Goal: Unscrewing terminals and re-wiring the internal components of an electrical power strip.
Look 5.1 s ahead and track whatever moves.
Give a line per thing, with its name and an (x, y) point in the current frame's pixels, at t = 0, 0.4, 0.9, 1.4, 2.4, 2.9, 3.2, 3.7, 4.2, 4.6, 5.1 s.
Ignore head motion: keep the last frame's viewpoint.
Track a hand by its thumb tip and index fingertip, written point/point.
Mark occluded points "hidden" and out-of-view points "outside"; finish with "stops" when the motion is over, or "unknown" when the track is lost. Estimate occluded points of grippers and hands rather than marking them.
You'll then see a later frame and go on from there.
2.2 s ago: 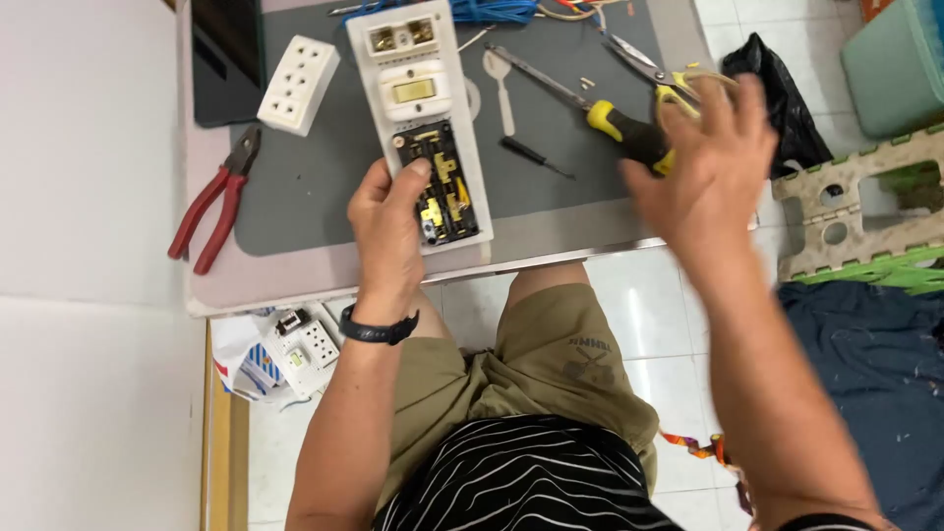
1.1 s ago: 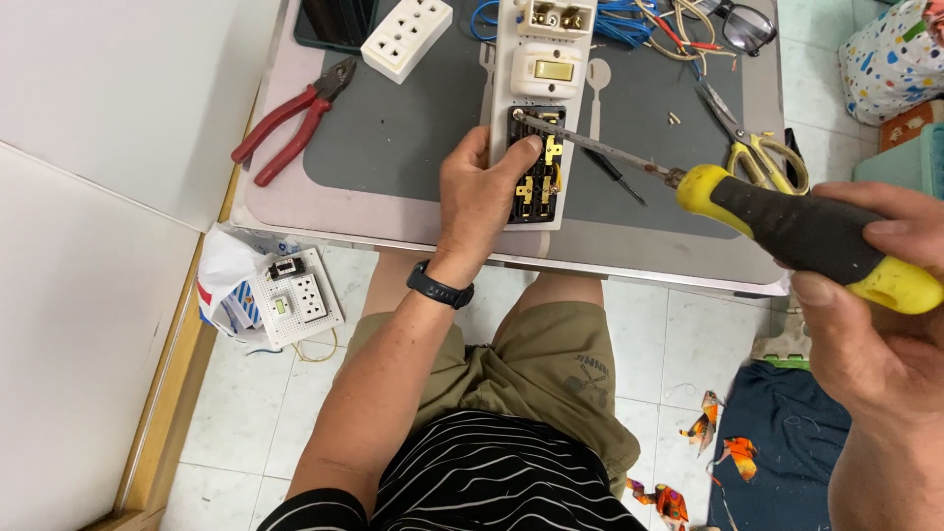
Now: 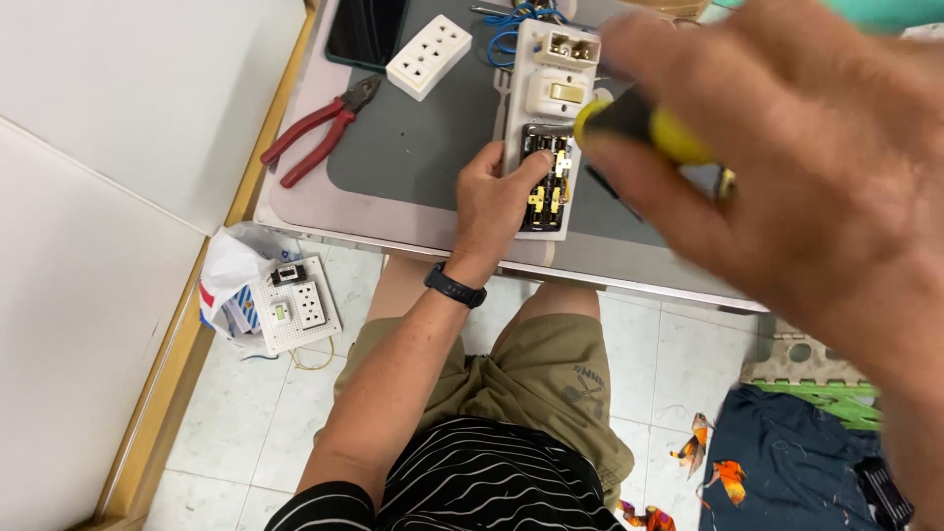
white power strip board with switch and socket base: (549, 127) (542, 125) (548, 128) (549, 124) (526, 95) (559, 42) (538, 65) (532, 79) (627, 118) (694, 152) (717, 162)
large yellow and black screwdriver: (612, 124) (633, 99) (619, 135) (648, 118) (727, 213) (736, 219) (731, 232) stops
left hand: (542, 161)/(537, 163) (538, 158)/(535, 158) (544, 160)/(538, 165) (542, 158)/(538, 162) (483, 108)/(509, 119) (533, 23)/(592, 55) (487, 83)/(504, 77) (505, 121)/(515, 89) (621, 142)/(621, 92) (708, 157)/(705, 105) (707, 204)/(722, 113)
right hand: (612, 112)/(625, 31) (572, 83)/outside (633, 133)/(644, 73) (675, 140)/outside (747, 253)/(793, 240) (768, 234)/(783, 227) (601, 155)/(602, 138) (562, 117)/(564, 120) (632, 214)/(610, 181) (668, 222)/(663, 193) (691, 237)/(700, 197)

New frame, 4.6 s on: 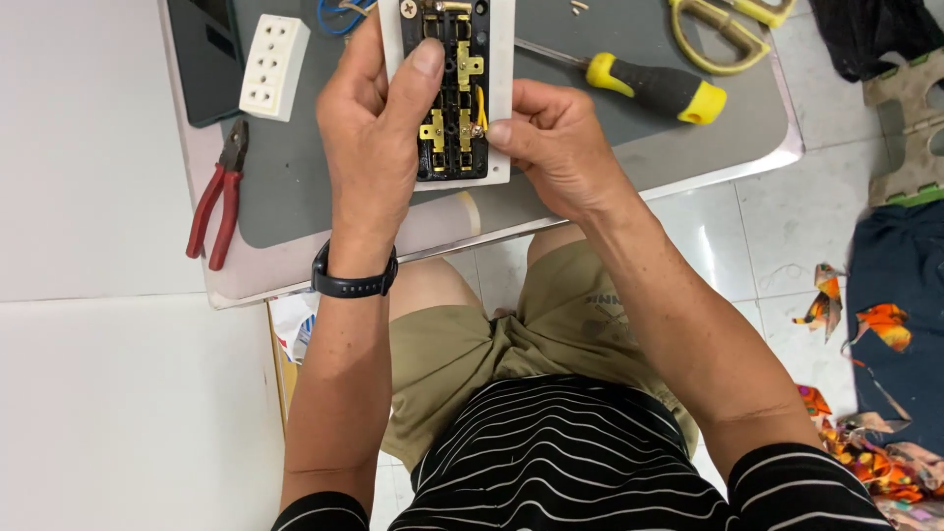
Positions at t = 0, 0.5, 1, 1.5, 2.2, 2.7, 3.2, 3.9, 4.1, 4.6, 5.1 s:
white power strip board with switch and socket base: (450, 52) (498, 41) (517, 36) (572, 14) (555, 20) (566, 3) (560, 5) outside (561, 3) outside (406, 56)
left hand: (427, 64)/outside (500, 101)/outside (479, 111)/(445, 25) (349, 66)/(352, 37) (494, 150)/(496, 126) (566, 126)/(572, 124) (564, 130)/(570, 126) (572, 132)/(575, 126) (579, 126)/(580, 122) (545, 151)/(557, 124) (430, 104)/(436, 105)
right hand: (491, 137)/(478, 105) (534, 138)/(525, 83) (547, 144)/(532, 84) (573, 128)/(564, 79) (561, 110)/(553, 74) (557, 100)/(562, 86) (551, 97)/(557, 88) (561, 93)/(566, 86) (558, 99)/(561, 92) (560, 102)/(559, 89) (468, 126)/(464, 116)

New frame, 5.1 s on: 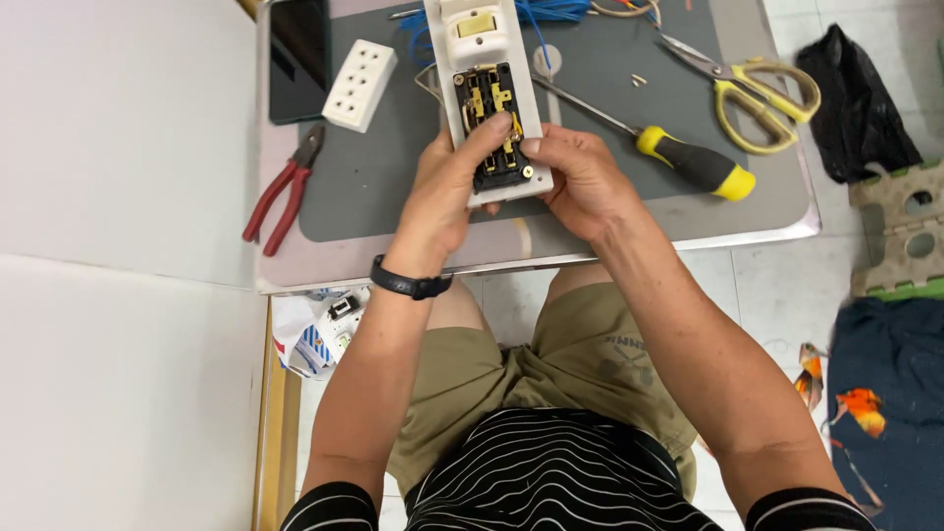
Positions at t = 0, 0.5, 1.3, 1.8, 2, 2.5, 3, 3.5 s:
white power strip board with switch and socket base: (481, 74) (436, 84) (412, 80) (413, 89) (410, 93) stops
large yellow and black screwdriver: (656, 143) (656, 143) (668, 134) (795, 163) (746, 202) (665, 205) (636, 218) (602, 214)
left hand: (505, 118)/(493, 123) (464, 117)/(455, 132) (438, 134)/(438, 120) (445, 147)/(431, 120) (441, 146)/(429, 122) (442, 151)/(430, 122) stops
right hand: (524, 145)/(519, 136) (496, 155)/(501, 119) (704, 183)/(709, 131) (941, 171)/(922, 119) (909, 249)/(862, 197) (776, 250)/(850, 206) (686, 266)/(777, 193) (673, 274)/(658, 144)

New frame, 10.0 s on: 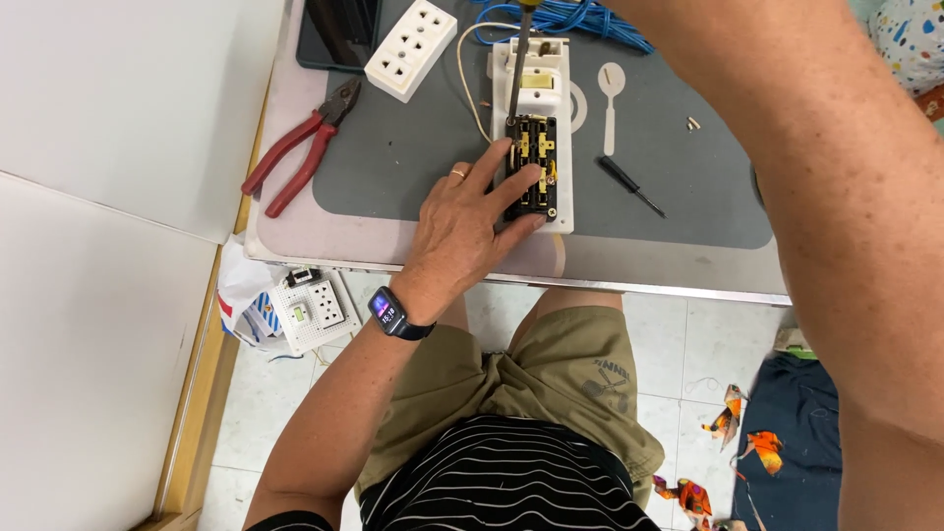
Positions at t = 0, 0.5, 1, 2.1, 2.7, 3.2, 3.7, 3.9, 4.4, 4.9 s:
white power strip board with switch and socket base: (533, 130) (534, 128) (542, 128) (559, 117) stops
large yellow and black screwdriver: hidden (877, 41) (732, 185) (761, 174) stops
white three-outlet socket cover: (411, 49) (411, 49) (411, 49) (437, 28) (529, 125) (562, 136) (554, 148) (561, 149) (558, 154) (556, 155)
left hand: (538, 215)/(535, 171) (538, 225)/(514, 143) (527, 213)/(499, 130) (426, 72)/outside (545, 157)/(500, 57) (581, 163)/(557, 92) (582, 153)/(555, 100) (588, 152)/(558, 100) (571, 144)/(528, 129) (559, 148)/(515, 105)

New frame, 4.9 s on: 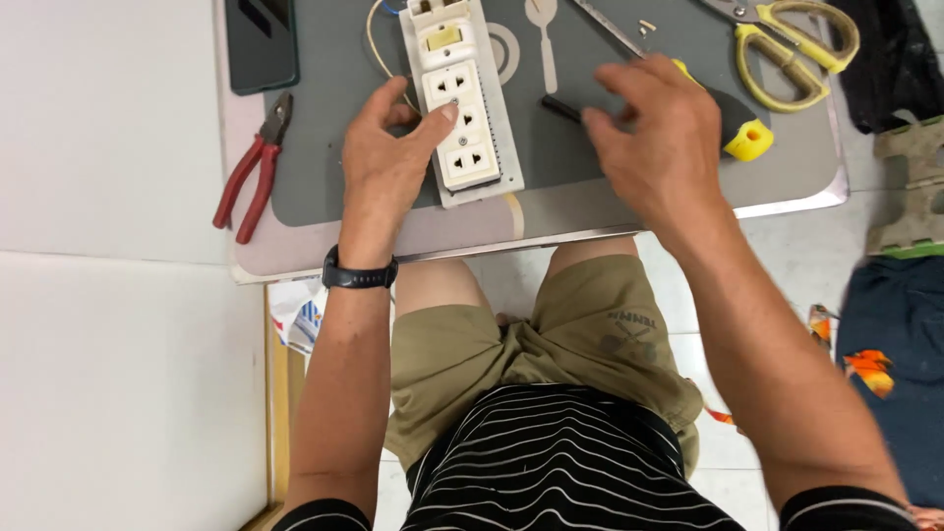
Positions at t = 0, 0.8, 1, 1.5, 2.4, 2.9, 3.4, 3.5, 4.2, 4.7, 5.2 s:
white power strip board with switch and socket base: (457, 84) (440, 103) stops
white three-outlet socket cover: (462, 124) (440, 137) (441, 136) (443, 138) (441, 142) stops
small black screwdriver: (565, 109) (463, 67) (446, 73) (439, 79) (432, 106) (435, 106) (437, 106) (438, 103) (442, 100) (442, 96) (436, 65)
left hand: (446, 119)/(403, 87) (430, 141)/(412, 106) (432, 142)/(411, 105) (433, 143)/(416, 105) (430, 142)/(410, 103) (428, 143)/(408, 104) (428, 144)/(408, 104) (425, 144)/(407, 105) (426, 143)/(407, 105) (425, 141)/(418, 110) (422, 142)/(415, 110)
right hand: (591, 118)/(593, 80) (453, 37)/(439, 12) (437, 48)/(422, 28) (426, 54)/(412, 40) (412, 68)/(401, 64) (396, 64)/(410, 47) (431, 54)/(457, 56) (414, 54)/(453, 44) (411, 67)/(445, 36) (407, 54)/(443, 28) (413, 71)/(439, 56)

